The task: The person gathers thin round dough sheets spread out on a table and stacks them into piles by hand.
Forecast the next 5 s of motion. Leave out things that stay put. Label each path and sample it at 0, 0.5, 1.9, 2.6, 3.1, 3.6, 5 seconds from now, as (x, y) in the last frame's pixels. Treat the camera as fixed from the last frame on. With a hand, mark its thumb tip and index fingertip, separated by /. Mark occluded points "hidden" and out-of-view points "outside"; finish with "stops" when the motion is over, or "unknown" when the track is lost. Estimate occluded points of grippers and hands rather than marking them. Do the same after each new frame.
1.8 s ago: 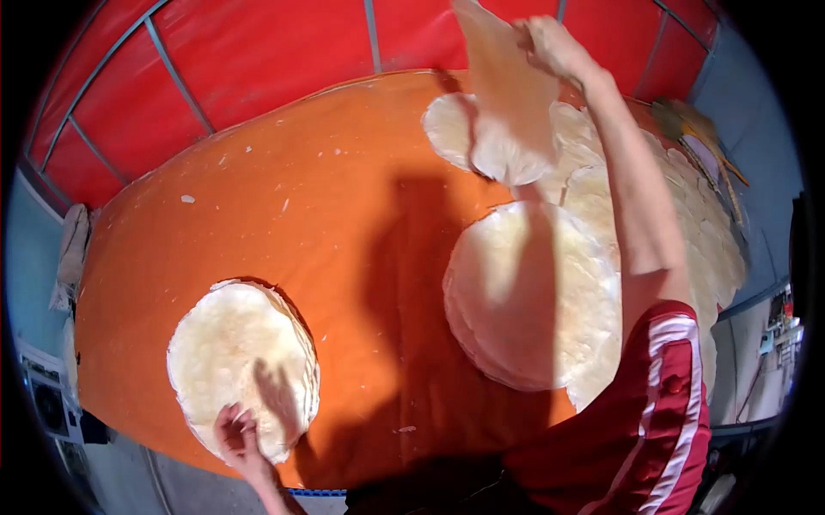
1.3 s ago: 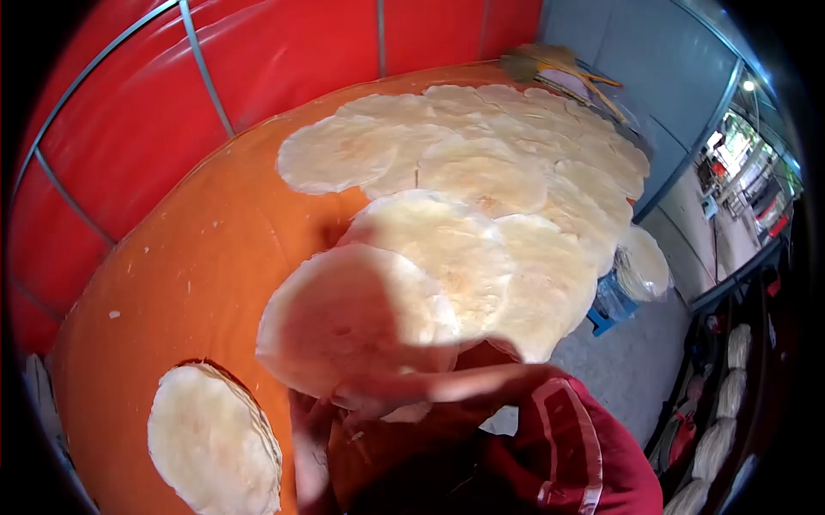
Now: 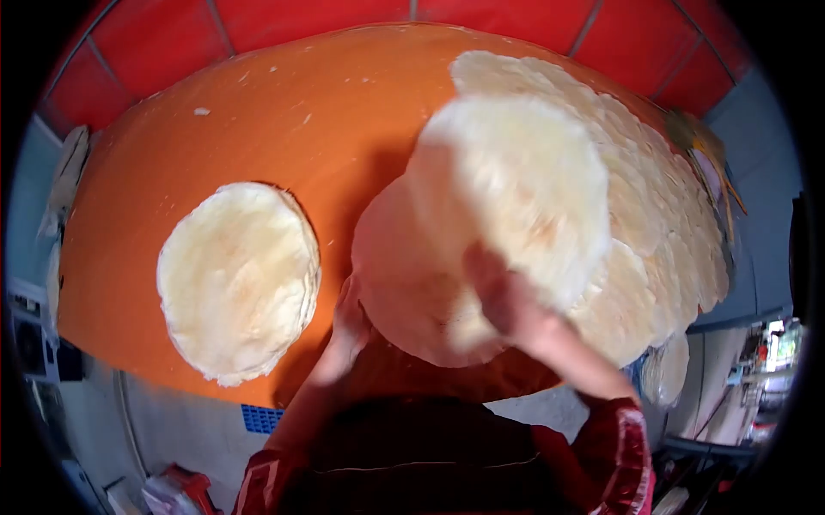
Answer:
thick stack of round dough sheets: (239, 282) (239, 282) (239, 282) (239, 282) (239, 282) (237, 290) (347, 285)
small stack of round dough sheets: (432, 277) (461, 260) (437, 273) (449, 262) (222, 263) (231, 279) hidden
left hand: (355, 278)/(369, 268) (389, 272)/(381, 244) (328, 257)/(358, 245) (356, 251)/(369, 246) (152, 300)/(149, 288) (197, 335)/(191, 334) (269, 321)/(263, 306)
right hand: (494, 278)/(480, 249) (407, 337)/(414, 305) (525, 325)/(500, 315) (513, 305)/(518, 294) (298, 241)/(299, 222) (288, 252)/(316, 226) (502, 314)/(511, 284)

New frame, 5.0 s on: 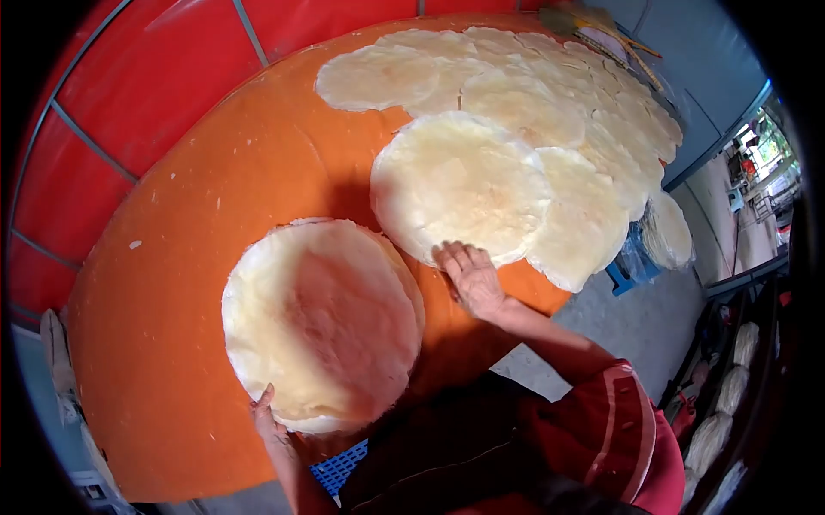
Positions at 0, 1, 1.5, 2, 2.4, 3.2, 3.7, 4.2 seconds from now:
small stack of round dough sheets: (460, 188) (501, 231) (492, 242) (498, 230) (492, 243) (498, 233) (489, 245) (495, 234)
left hand: (272, 388)/(263, 379) (476, 256)/(475, 237) (456, 265)/(457, 251) (463, 265)/(463, 246) (474, 288)/(464, 246) (446, 269)/(456, 261) (435, 280)/(440, 274) (468, 247)/(448, 223)
right hand: (455, 276)/(445, 246) (510, 317)/(502, 253) (604, 140)/(597, 136) (483, 273)/(483, 269) (558, 200)/(551, 200) (482, 267)/(480, 249) (609, 120)/(610, 115) (518, 315)/(522, 277)

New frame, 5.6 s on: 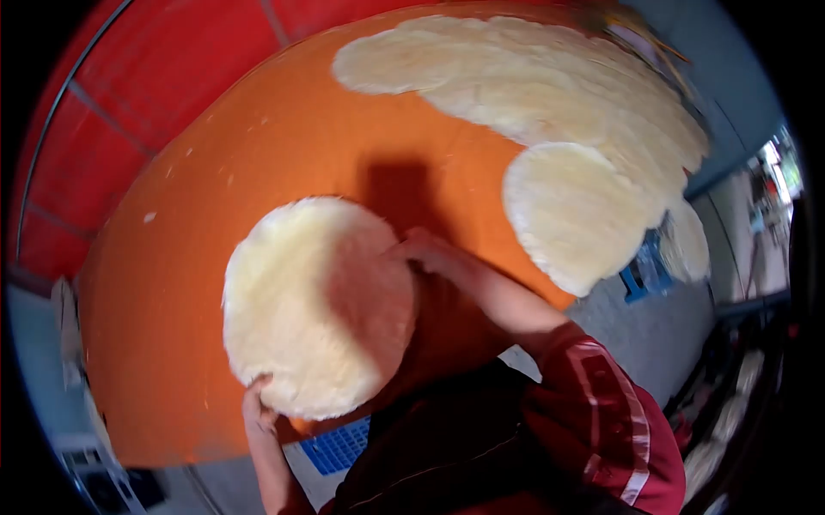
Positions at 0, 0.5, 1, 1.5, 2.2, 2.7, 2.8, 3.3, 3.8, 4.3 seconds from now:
thick stack of round dough sheets: (320, 312) (319, 304) (301, 308) (222, 242) (364, 268) (385, 269) (388, 266) (683, 287) (707, 309) (742, 238)
left hand: (269, 379)/(272, 365) (283, 395)/(291, 374) (278, 393)/(281, 387) (278, 355)/(287, 327) (311, 321)/(294, 317) (296, 312)/(303, 303) (301, 307)/(312, 296) (686, 331)/(655, 295) (702, 265)/(701, 268) (735, 211)/(730, 214)
right hand: (391, 258)/(398, 255) (359, 348)/(340, 300) (365, 373)/(337, 361) (186, 188)/(182, 175) (442, 226)/(448, 214) (449, 231)/(451, 225) (448, 235)/(450, 232) (702, 274)/(693, 257) (717, 322)/(715, 317) (756, 240)/(753, 237)

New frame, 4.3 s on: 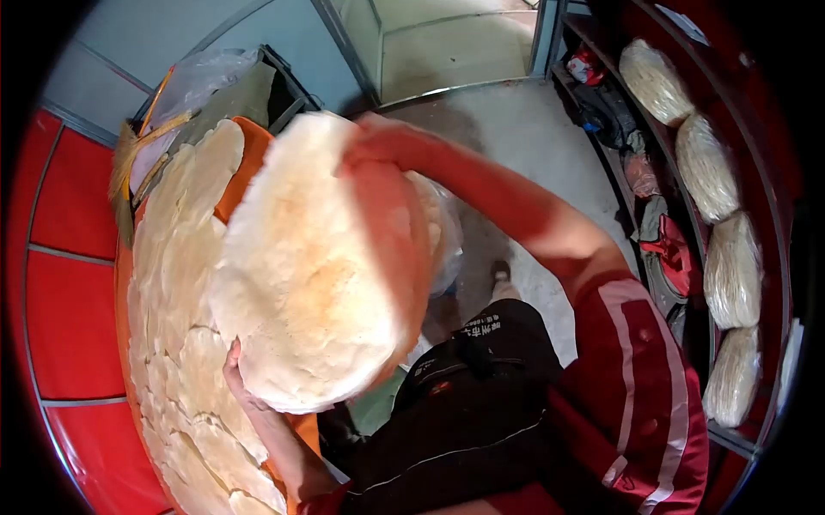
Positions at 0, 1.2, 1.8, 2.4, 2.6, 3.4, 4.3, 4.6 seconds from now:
thick stack of round dough sheets: (322, 264) (368, 210) (362, 219) (364, 221) (357, 228) stops
left hand: (239, 341)/(257, 322) (306, 264)/(293, 272) (313, 242)/(317, 254) (308, 257)/(295, 270) (360, 357)/(364, 357) (407, 483)/(407, 484) outside outside
right hand: (342, 171)/(340, 167) (409, 171)/(419, 154) (412, 186)/(414, 182) (426, 185)/(432, 179) (478, 178)/(482, 179) (288, 423)/(281, 430) outside outside

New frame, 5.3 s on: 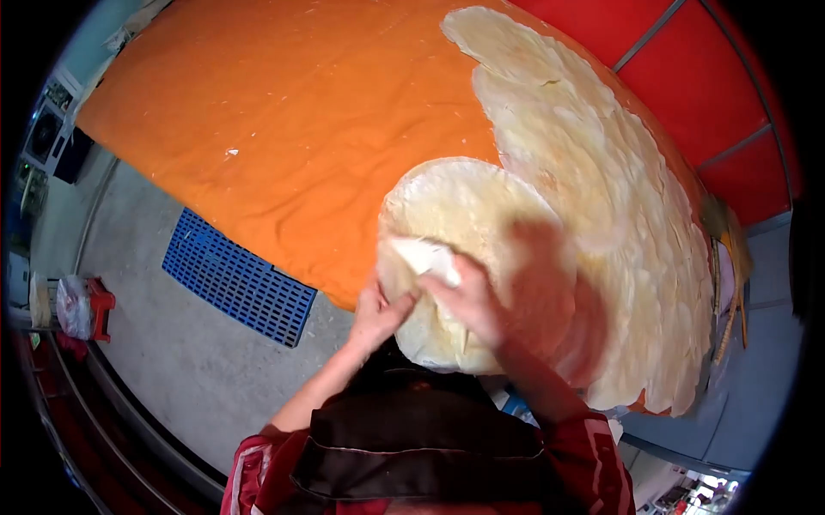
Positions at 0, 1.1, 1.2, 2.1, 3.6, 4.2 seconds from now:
small stack of round dough sheets: (589, 316) (589, 316) (589, 316) (589, 316) (589, 316) (620, 263)
left hand: (411, 295)/(407, 271) (396, 288)/(393, 267) (397, 301)/(391, 274) (570, 398)/(601, 366) (558, 372)/(558, 370) (587, 390)/(588, 365)
right hand: (436, 268)/(437, 269) (597, 193)/(599, 190) (604, 269)/(610, 262) (637, 326)/(649, 320) (743, 297)/(745, 292) (664, 335)/(658, 318)

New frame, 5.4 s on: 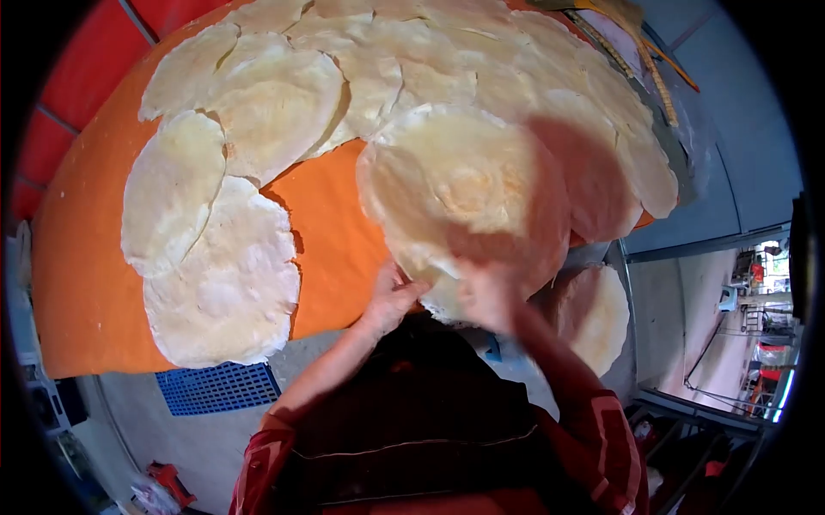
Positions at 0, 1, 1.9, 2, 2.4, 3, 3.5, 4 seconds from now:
small stack of round dough sheets: (464, 209) (452, 229) (441, 222) (430, 222) (427, 223) (421, 222) (430, 206) (431, 209)
left hand: (433, 271)/(425, 244) (405, 278)/(406, 259) (387, 264)/(383, 252) (357, 260)/(358, 250) (405, 311)/(380, 277) (400, 295)/(386, 286) (429, 313)/(407, 276) (373, 284)/(374, 277)
right hand: (467, 294)/(457, 267) (574, 112)/(570, 97) (559, 241)/(563, 206) (572, 240)/(576, 208) (519, 173)/(536, 145) (502, 158)/(515, 135) (457, 323)/(437, 262) (459, 281)/(445, 247)

